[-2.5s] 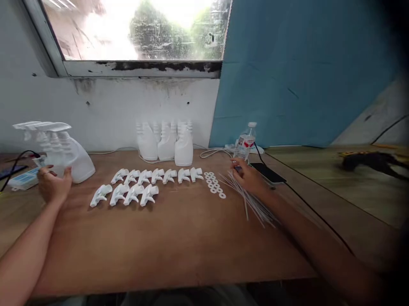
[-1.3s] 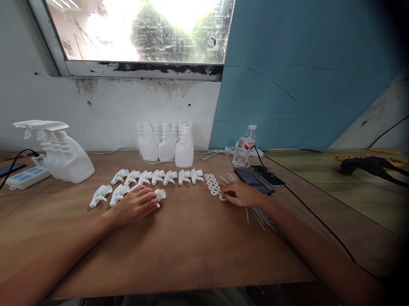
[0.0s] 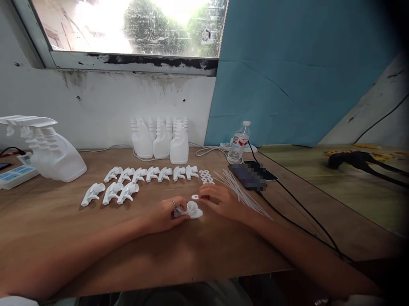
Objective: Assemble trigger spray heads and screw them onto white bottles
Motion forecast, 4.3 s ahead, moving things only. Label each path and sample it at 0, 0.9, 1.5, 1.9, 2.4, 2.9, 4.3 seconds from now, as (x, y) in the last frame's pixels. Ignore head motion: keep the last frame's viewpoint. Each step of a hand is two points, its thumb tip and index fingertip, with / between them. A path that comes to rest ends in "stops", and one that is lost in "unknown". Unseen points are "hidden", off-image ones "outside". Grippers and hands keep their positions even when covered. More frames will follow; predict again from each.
small white ring gasket: (195, 196) (192, 204) (191, 205) hidden hidden hidden hidden
right hand: (202, 199)/(200, 201) (203, 210)/(195, 213) (203, 207)/(194, 212) (201, 208)/(189, 209) (224, 178)/(234, 184) (228, 185)/(239, 187) (234, 168)/(238, 174)

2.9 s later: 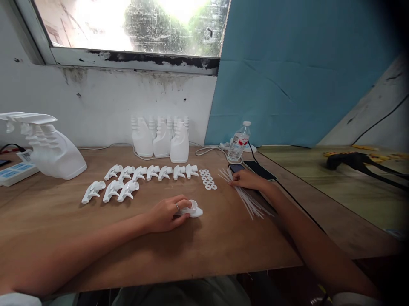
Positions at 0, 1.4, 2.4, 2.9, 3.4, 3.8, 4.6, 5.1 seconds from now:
white trigger spray head: (192, 209) (192, 210) (192, 210) (193, 211) (193, 211) (189, 205) (249, 158) (241, 161)
white plastic bottle: (179, 147) (179, 147) (179, 147) (179, 147) (179, 147) (179, 147) (179, 141) (148, 139)
thin translucent dip tube: hidden (244, 184) (223, 171) (221, 167) (220, 186) (208, 159) (210, 137) (204, 147)
left hand: (187, 215)/(191, 209) (187, 216)/(191, 210) (187, 216)/(191, 210) (187, 216)/(192, 209) (189, 217)/(192, 209) (189, 213)/(185, 194) (182, 137)/(179, 130) (166, 143)/(168, 134)
right hand: (228, 184)/(239, 186) (234, 167)/(238, 173) (221, 177)/(218, 176) (194, 198)/(194, 202) (194, 201)/(195, 208) (191, 210)/(190, 199) (241, 159)/(243, 154) (233, 164)/(234, 157)

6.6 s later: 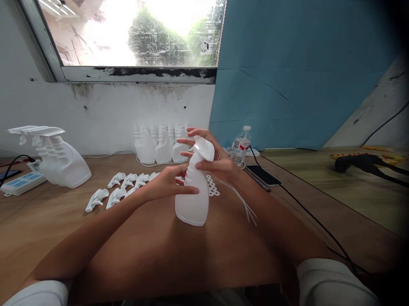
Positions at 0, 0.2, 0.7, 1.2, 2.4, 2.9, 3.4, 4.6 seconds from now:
white trigger spray head: (203, 149) (202, 148) (195, 152) (194, 151) (191, 152) (192, 153) stops
left hand: (199, 192)/(201, 177) (200, 193)/(200, 184) (202, 193)/(199, 185) (186, 147)/(195, 125) (189, 150)/(192, 146) (190, 151)/(191, 148) (188, 152)/(189, 149) (187, 154)/(185, 154)
right hand: (199, 168)/(195, 137) (201, 168)/(195, 137) (200, 170)/(182, 138) (195, 171)/(186, 166) (188, 168)/(184, 166) (191, 166)/(183, 168) (194, 164)/(183, 166) (194, 168)/(183, 170)

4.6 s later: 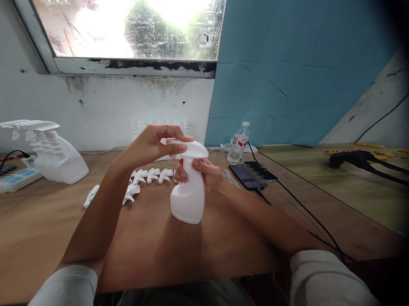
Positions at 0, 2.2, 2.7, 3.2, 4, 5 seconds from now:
white trigger spray head: (191, 150) hidden (47, 128) stops
white trigger spray head: (132, 193) (132, 193) (132, 193) (132, 193) (130, 192) (178, 215)
white plastic bottle: (188, 199) hidden (74, 164) stops
right hand: (194, 162)/(183, 165) (213, 175)/(207, 172) (212, 176)/(206, 174) (212, 177)/(206, 176) (216, 184)/(213, 186) (214, 185)/(215, 187)

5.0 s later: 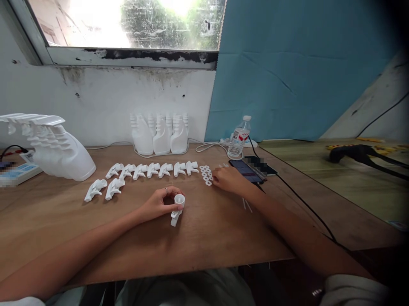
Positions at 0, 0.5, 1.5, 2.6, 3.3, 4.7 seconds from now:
white trigger spray head: (178, 208) (181, 218) stops
small white ring gasket: (213, 181) (184, 204) hidden hidden hidden hidden
thin translucent dip tube: hidden hidden hidden hidden (218, 151) (204, 175)
left hand: (182, 208)/(182, 198) (186, 218)/(183, 200) (183, 214)/(179, 214) (183, 216)/(181, 211) (183, 218)/(183, 204) (186, 219)/(185, 209)
right hand: (214, 179)/(215, 181) (191, 210)/(183, 209) (190, 213)/(180, 206) (230, 179)/(235, 181) (210, 161)/(211, 156) (181, 202)/(184, 208)

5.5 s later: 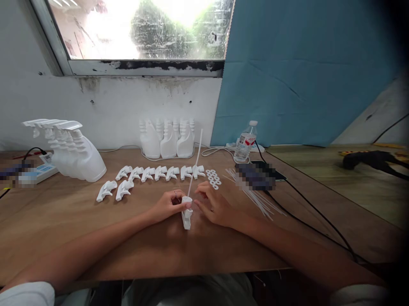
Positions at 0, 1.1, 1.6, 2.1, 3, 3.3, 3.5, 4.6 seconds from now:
white trigger spray head: (187, 212) (277, 81) (299, 86) (305, 84) (224, 119) (212, 129) (212, 130) (210, 137)
white plastic bottle: (151, 143) (153, 144) (149, 144) (153, 146) (190, 177) (194, 182) (196, 185) (198, 185)
thin translucent dip tube: (196, 163) (213, 132) (222, 113) (225, 112) (205, 139) hidden hidden hidden
left hand: (191, 204)/(188, 205) (156, 132)/(149, 129) (171, 140)/(169, 131) (175, 144)/(174, 134) (206, 167)/(189, 159) (212, 168)/(191, 163) (213, 169)/(189, 167) (220, 140)/(209, 133)
right hand: (198, 201)/(195, 195) (258, 90)/(251, 96) (276, 85)/(280, 87) (284, 82)/(280, 87) (207, 128)/(211, 117) (200, 140)/(201, 128) unknown

